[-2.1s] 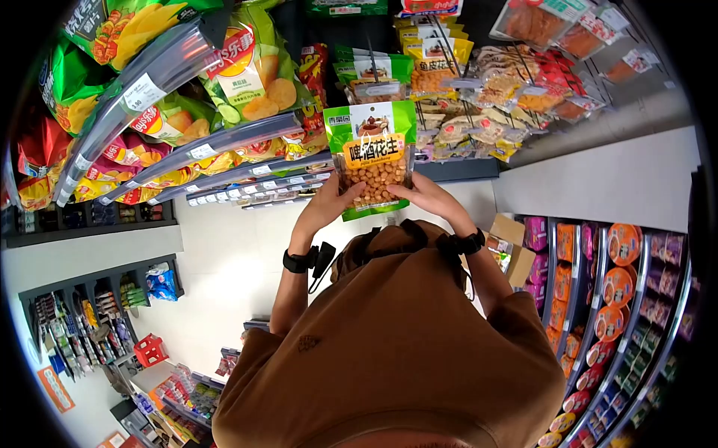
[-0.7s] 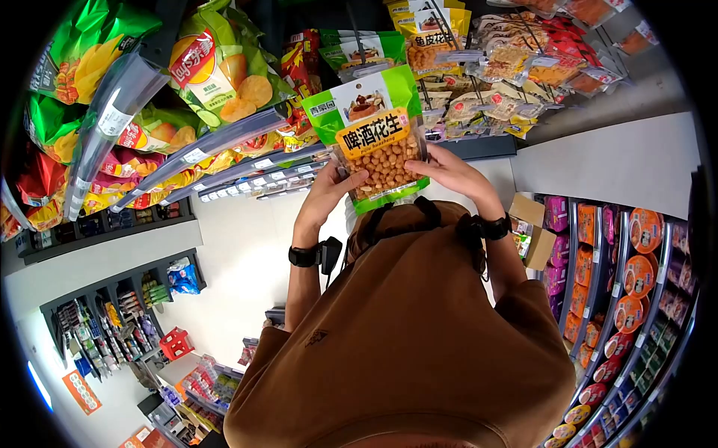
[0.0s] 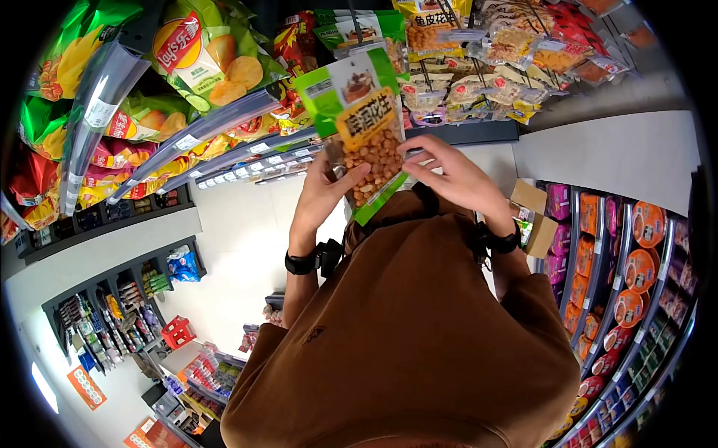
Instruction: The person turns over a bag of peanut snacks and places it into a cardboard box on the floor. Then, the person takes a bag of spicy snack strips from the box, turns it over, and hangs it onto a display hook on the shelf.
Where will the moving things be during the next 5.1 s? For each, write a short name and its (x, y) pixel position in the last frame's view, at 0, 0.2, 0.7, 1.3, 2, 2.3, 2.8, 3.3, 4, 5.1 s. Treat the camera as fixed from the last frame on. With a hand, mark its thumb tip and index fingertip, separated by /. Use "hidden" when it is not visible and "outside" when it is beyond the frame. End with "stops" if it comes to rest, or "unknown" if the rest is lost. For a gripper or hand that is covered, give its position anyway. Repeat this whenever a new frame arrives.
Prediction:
green bag of beer peanuts: (359, 132) (372, 130) (395, 124) (387, 118) (395, 131) (397, 137) (370, 141) (370, 133) (386, 102) (337, 133)
left hand: (367, 165)/(356, 140) (377, 171)/(364, 149) (398, 199)/(394, 164) (332, 167)/(329, 153) (375, 187)/(367, 163) (375, 185)/(367, 165) (347, 185)/(345, 169) (348, 175)/(346, 158) (357, 137)/(357, 126) (321, 169)/(328, 162)
right hand: (409, 166)/(406, 149) (387, 192)/(395, 146) (399, 168)/(397, 127) (413, 146)/(397, 135) (419, 152)/(403, 144) (420, 151)/(403, 148) (390, 158)/(377, 153) (389, 150)/(380, 141) (405, 119)/(395, 111) (365, 140)/(358, 133)

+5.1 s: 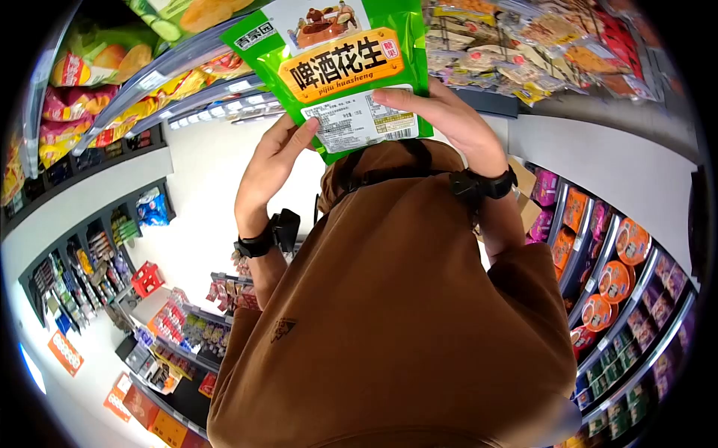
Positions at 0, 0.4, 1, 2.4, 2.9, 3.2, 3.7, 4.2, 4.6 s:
green bag of beer peanuts: (343, 77) (406, 84) (363, 77) (376, 84) (380, 83) (395, 78) (395, 53) (392, 42) (391, 36)
left hand: (315, 120)/(324, 111) (373, 95)/(378, 94) (337, 87)/(345, 88) (333, 104)/(327, 94) (334, 99)/(337, 95) (353, 89)/(354, 84) (350, 72)/(345, 52) (347, 61)/(345, 42) (350, 55)/(346, 38)
right hand: (382, 93)/(369, 81) (448, 103)/(432, 87) (459, 97)/(451, 79) (429, 105)/(392, 100) (428, 93)/(400, 94) (439, 85)/(416, 86) (441, 61)/(419, 59) (436, 47)/(416, 45) (437, 39)/(412, 40)

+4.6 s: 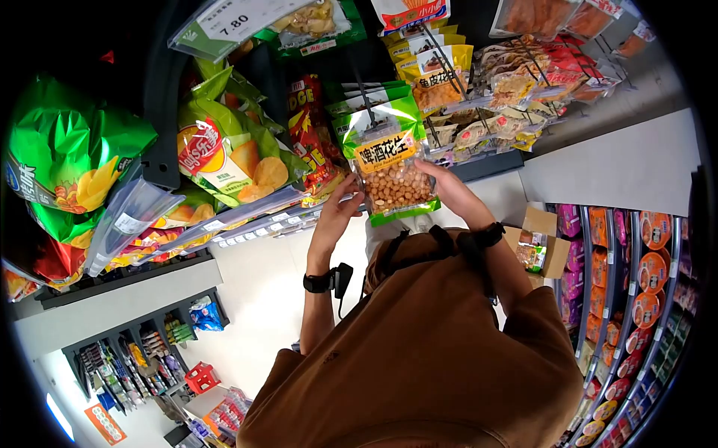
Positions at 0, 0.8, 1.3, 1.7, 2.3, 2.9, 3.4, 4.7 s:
green bag of beer peanuts: (388, 160) (387, 131) (377, 115) stops
left hand: (362, 192)/(355, 174) (374, 213)/(379, 204) (388, 238)/(393, 227) (410, 267)/(411, 252) (464, 341)/(465, 334) (500, 350)/(495, 343) (558, 323)/(555, 318) (529, 232)/(524, 232)
right hand: (421, 157)/(404, 161) (412, 136)/(412, 137) (418, 181)/(413, 178) (418, 240)/(412, 235) (474, 340)/(466, 335) (497, 347)/(492, 339) (559, 323)/(556, 323) (541, 272)/(535, 273)

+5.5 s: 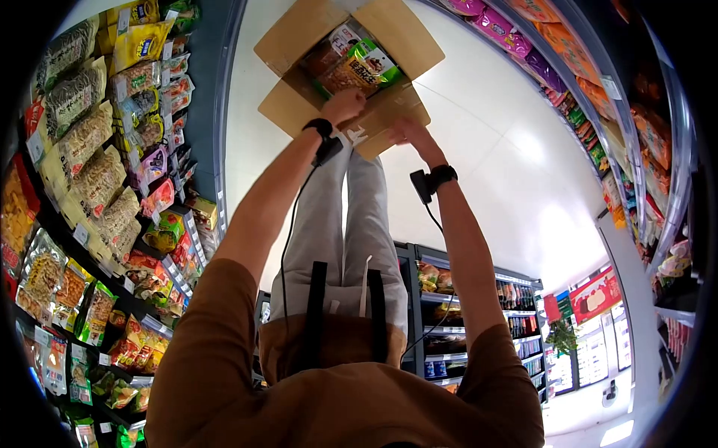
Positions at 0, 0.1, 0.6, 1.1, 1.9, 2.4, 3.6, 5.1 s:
green bag of beer peanuts: (359, 72) (359, 72) (359, 72) (362, 73) (364, 74) (364, 79) (264, 192) (215, 374)
left hand: (363, 96)/(364, 101) (351, 91)/(350, 92) (344, 82)/(342, 72) (357, 82)/(355, 64) (351, 69)/(349, 60) (342, 79)/(346, 79) (240, 197)/(249, 187) (197, 387)/(196, 384)
right hand: (398, 117)/(390, 122) (401, 106)/(395, 109) (407, 109)/(404, 111) (402, 96)/(395, 101) (395, 100)/(387, 102) (385, 100)/(383, 99) (331, 172)/(335, 167) (218, 355)/(212, 333)

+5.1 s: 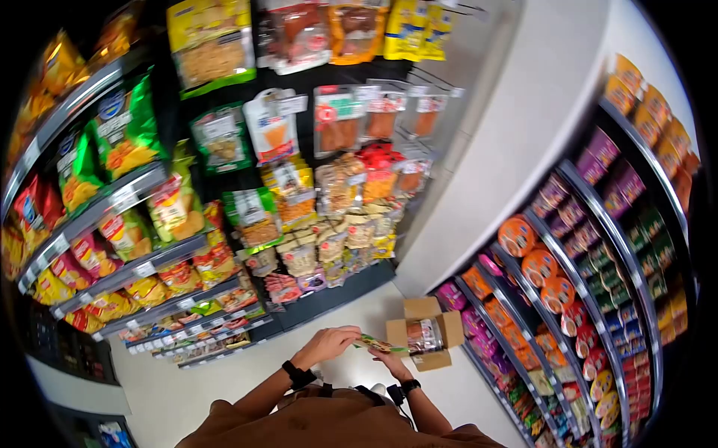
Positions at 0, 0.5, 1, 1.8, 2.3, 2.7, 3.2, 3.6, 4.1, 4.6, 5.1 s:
green bag of beer peanuts: (379, 345) (277, 310) (281, 292) (276, 290) (250, 270) (273, 271) (368, 292) (412, 313) (375, 307) (299, 269) (276, 269)
left hand: (352, 337)/(357, 335) (246, 315)/(249, 308) (257, 310)/(252, 300) (266, 316)/(267, 306) (234, 300)/(235, 287) (263, 314)/(255, 290) (352, 335)/(349, 322) (398, 353)/(390, 342) (369, 343)/(360, 331) (289, 297)/(286, 291) (269, 305)/(263, 295)
right hand: (372, 348)/(371, 341) (293, 318)/(293, 316) (303, 297)/(299, 295) (302, 314)/(296, 303) (283, 321)/(270, 309) (314, 328)/(296, 317) (408, 349)/(386, 336) (446, 368)/(426, 354) (410, 354)/(395, 347) (330, 314)/(323, 301) (302, 312)/(299, 300)

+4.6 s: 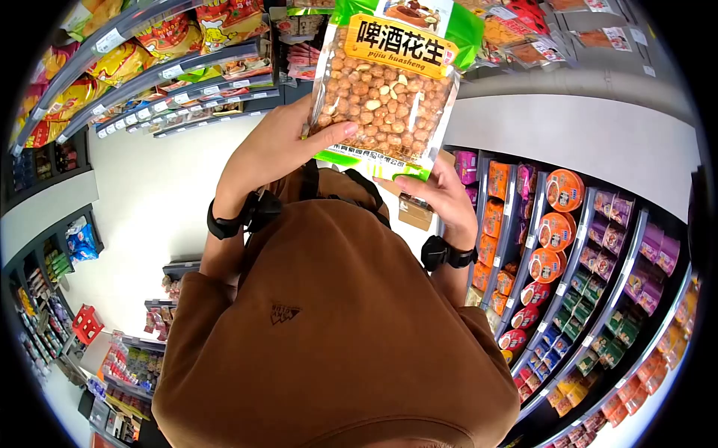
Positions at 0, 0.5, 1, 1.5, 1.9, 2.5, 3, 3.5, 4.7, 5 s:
green bag of beer peanuts: (387, 82) (339, 58) (328, 69) (327, 81) (326, 85) (305, 109) (299, 113) (320, 116) stops
left hand: (352, 126)/(342, 103) (303, 120)/(295, 92) (294, 131)/(287, 100) (291, 139)/(282, 108) (285, 140)/(282, 116) (262, 122)/(260, 117) (261, 137)/(268, 127) (278, 143)/(260, 137) (277, 138)/(276, 136) (282, 130)/(288, 131)
right hand: (399, 179)/(394, 148) (355, 150)/(352, 122) (345, 150)/(344, 128) (342, 157)/(342, 137) (343, 155)/(344, 140) (342, 180)/(341, 159) (340, 135)/(340, 114) (371, 79)/(371, 76) (366, 72)/(362, 70) (352, 89)/(362, 80)

